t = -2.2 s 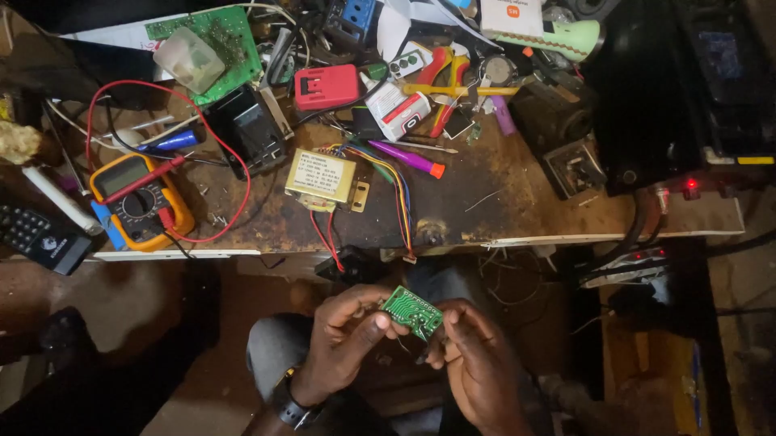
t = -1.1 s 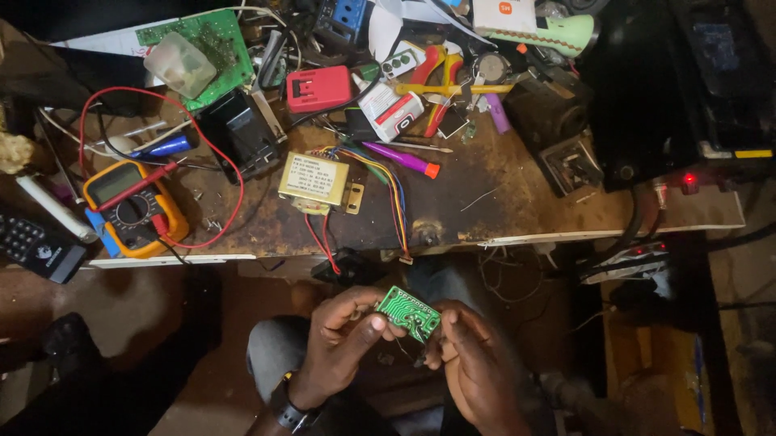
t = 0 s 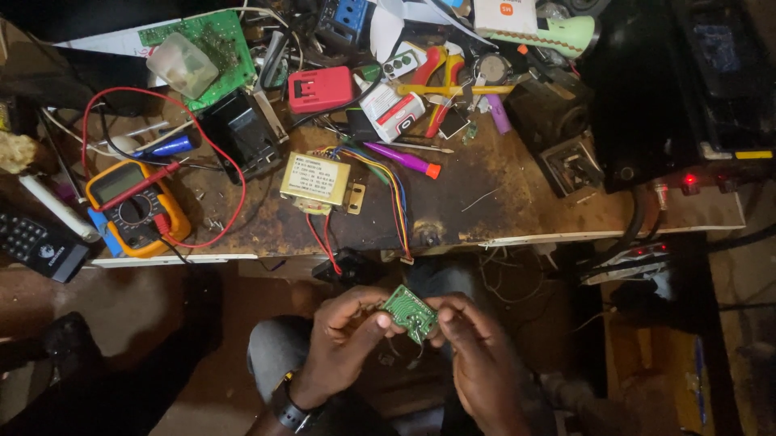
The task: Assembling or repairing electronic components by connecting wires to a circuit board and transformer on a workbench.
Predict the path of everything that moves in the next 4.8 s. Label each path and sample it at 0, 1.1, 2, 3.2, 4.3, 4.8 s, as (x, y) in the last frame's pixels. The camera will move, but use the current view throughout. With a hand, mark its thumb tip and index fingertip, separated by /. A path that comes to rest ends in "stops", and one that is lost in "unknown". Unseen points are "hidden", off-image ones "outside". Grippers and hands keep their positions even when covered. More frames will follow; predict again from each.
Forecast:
small green and brown circuit board: (409, 314) (418, 325) (418, 326) (421, 331) (413, 320) (404, 299)
left hand: (386, 316)/(397, 307) (414, 332)/(417, 316) (408, 324)/(416, 315) (414, 331)/(424, 320) (395, 316)/(409, 298) (395, 303)/(414, 278)
right hand: (446, 310)/(421, 307) (434, 309)/(427, 303) (433, 310)/(424, 300) (439, 313)/(431, 316) (434, 336)/(431, 330) (422, 332)/(421, 323)

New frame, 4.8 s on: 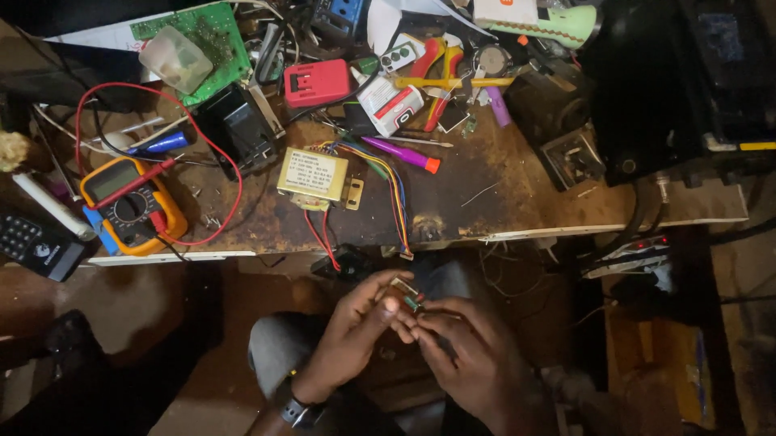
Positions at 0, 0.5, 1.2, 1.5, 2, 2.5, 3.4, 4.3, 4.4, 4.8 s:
small green and brown circuit board: (404, 298) (393, 297) (380, 310) (378, 306) (379, 301) (405, 329) (410, 346) (408, 342) stops
yellow metal transformer: (313, 176) (313, 176) (313, 176) (313, 176) (313, 176) (302, 177) (330, 180) (352, 173) (354, 173) (338, 172)
multicolored wire bundle with white connector: (395, 184) (395, 184) (389, 194) (397, 192) (407, 174) (397, 201) (378, 248) (379, 247) (378, 248) (362, 245)
black plastic cover with red leads: (347, 263) (347, 263) (347, 263) (347, 263) (347, 263) (347, 263) (313, 276) (316, 262) (313, 261) (309, 256)
left hand: (394, 302)/(414, 276) (362, 299)/(396, 267) (351, 300)/(386, 283) (352, 295)/(383, 280) (355, 284)/(385, 276) (408, 303)/(407, 315) (423, 325)/(411, 337) (421, 322)/(413, 328) (421, 320)/(407, 334) (414, 317)/(400, 334)
right hand: (422, 331)/(421, 322) (431, 275)/(429, 260) (401, 264)/(392, 263) (423, 256)/(419, 253) (431, 230)/(421, 214) (348, 183)/(293, 165) (362, 207)/(316, 143) (356, 215)/(351, 137) (358, 216)/(355, 139) (346, 208)/(352, 141)

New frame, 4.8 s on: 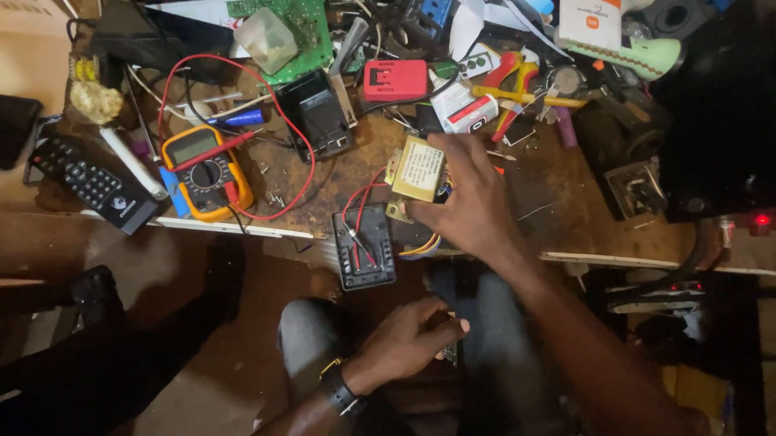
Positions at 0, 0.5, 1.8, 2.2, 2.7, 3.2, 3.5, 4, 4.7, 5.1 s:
small green and brown circuit board: (450, 344) (448, 349) (437, 337) (398, 278) (396, 268) (424, 301) (404, 278) (419, 320) (422, 316) (425, 316)
multicolored wire bundle with white connector: (430, 245) hidden hidden (433, 240) (429, 229) (446, 238) (453, 248) (459, 266) (457, 273) (456, 274)
black plastic cover with red leads: (364, 247) (321, 204) stops
left hand: (465, 324)/(447, 338) (463, 336)/(462, 329) (454, 327)/(448, 319) (391, 252)/(406, 251) (387, 241)/(402, 240) (420, 279)/(439, 272) (395, 253)/(419, 253) (449, 298)/(446, 303) (460, 324)/(463, 326) (460, 326)/(462, 327)
right hand: (411, 206)/(432, 141) (409, 244)/(391, 241) (374, 212)/(373, 199) (417, 205)/(430, 149) (420, 208)/(440, 149) (460, 256)/(440, 243) (458, 256)/(454, 250) (493, 281)/(471, 264) (475, 331)/(465, 337) (473, 350)/(460, 348)

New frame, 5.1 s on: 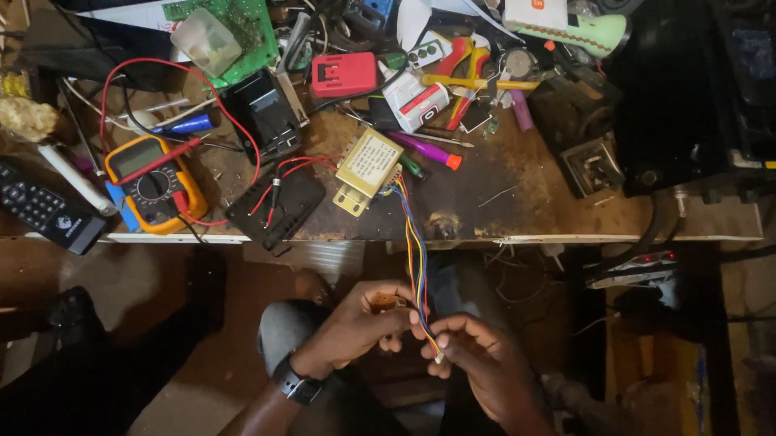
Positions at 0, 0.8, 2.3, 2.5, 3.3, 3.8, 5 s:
small green and brown circuit board: (387, 308) (386, 307) (379, 288) (380, 288) (376, 283) (373, 284) (370, 279)
multicolored wire bundle with white connector: (417, 264) (411, 258) (406, 247) (406, 245) (402, 238) stops
left hand: (421, 315)/(424, 316) (422, 309)/(427, 312) (406, 282)/(412, 281) (407, 283)/(412, 279) (403, 275)/(403, 266) (404, 276)/(408, 270) (395, 267)/(389, 248)
right hand: (438, 338)/(428, 336) (446, 304)/(435, 285) (412, 205)/(405, 202) (411, 200)/(406, 203) (418, 196)/(414, 206) (414, 211)/(409, 193) (405, 207)/(407, 210)

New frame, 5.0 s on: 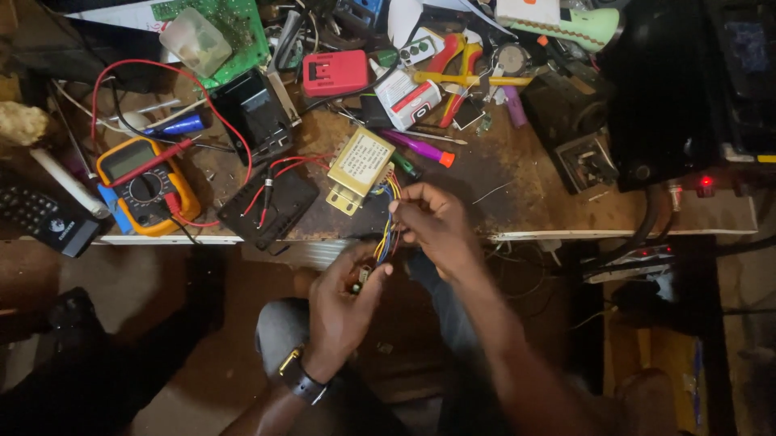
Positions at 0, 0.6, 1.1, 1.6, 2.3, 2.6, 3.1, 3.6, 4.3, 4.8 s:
multicolored wire bundle with white connector: (390, 233) (398, 239) (399, 243) (399, 246) (402, 249) (402, 249) (402, 245) (396, 239) (390, 226) (385, 222)
left hand: (384, 266)/(379, 247) (388, 272)/(392, 266) (390, 274)/(393, 270) (388, 273)/(392, 274) (395, 276)/(394, 275) (396, 276)/(396, 275) (394, 276)/(398, 275) (390, 270)/(394, 273) (379, 267)/(381, 259) (344, 250)/(366, 249)
right hand: (394, 206)/(397, 209) (402, 203)/(396, 202) (394, 204)/(392, 210) (400, 202)/(391, 208) (415, 197)/(407, 197) (406, 195)/(402, 203) (393, 206)/(396, 205) (399, 200)/(400, 209) stops

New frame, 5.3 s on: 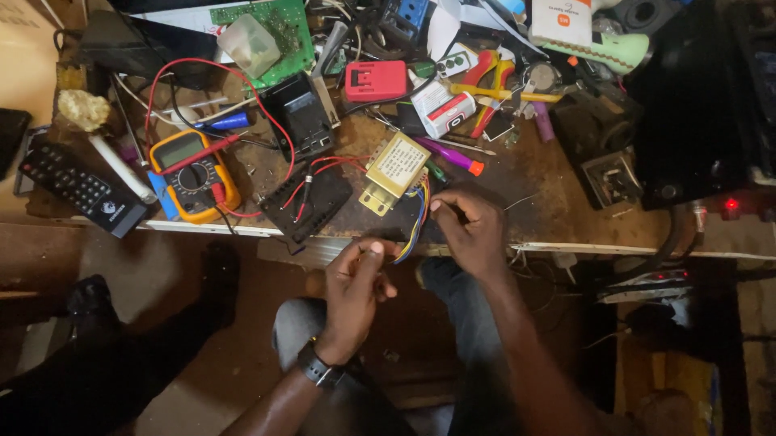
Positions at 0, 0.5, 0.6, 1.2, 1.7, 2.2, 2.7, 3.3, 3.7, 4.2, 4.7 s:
small green and brown circuit board: (385, 279) (385, 281) (382, 279) (387, 281) (390, 283) (407, 278) (413, 269) (413, 266) (414, 267) (401, 272) (400, 270)
left hand: (377, 245)/(393, 249) (379, 242)/(416, 253) (360, 234)/(414, 250) (333, 236)/(425, 247) (350, 242)/(430, 248) (402, 259)/(406, 249) (412, 269)/(405, 253) (413, 267)/(404, 253) (414, 268)/(410, 247) (398, 261)/(406, 241) (417, 273)/(409, 240)
right hand: (439, 195)/(430, 201) (422, 212)/(430, 207) (423, 211)/(433, 207) (419, 212)/(432, 207) (420, 213)/(433, 208) (420, 210)/(432, 206) (419, 211)/(433, 208) (428, 202)/(430, 205) (430, 200)/(427, 206) (442, 195)/(427, 201) (420, 210)/(428, 202)

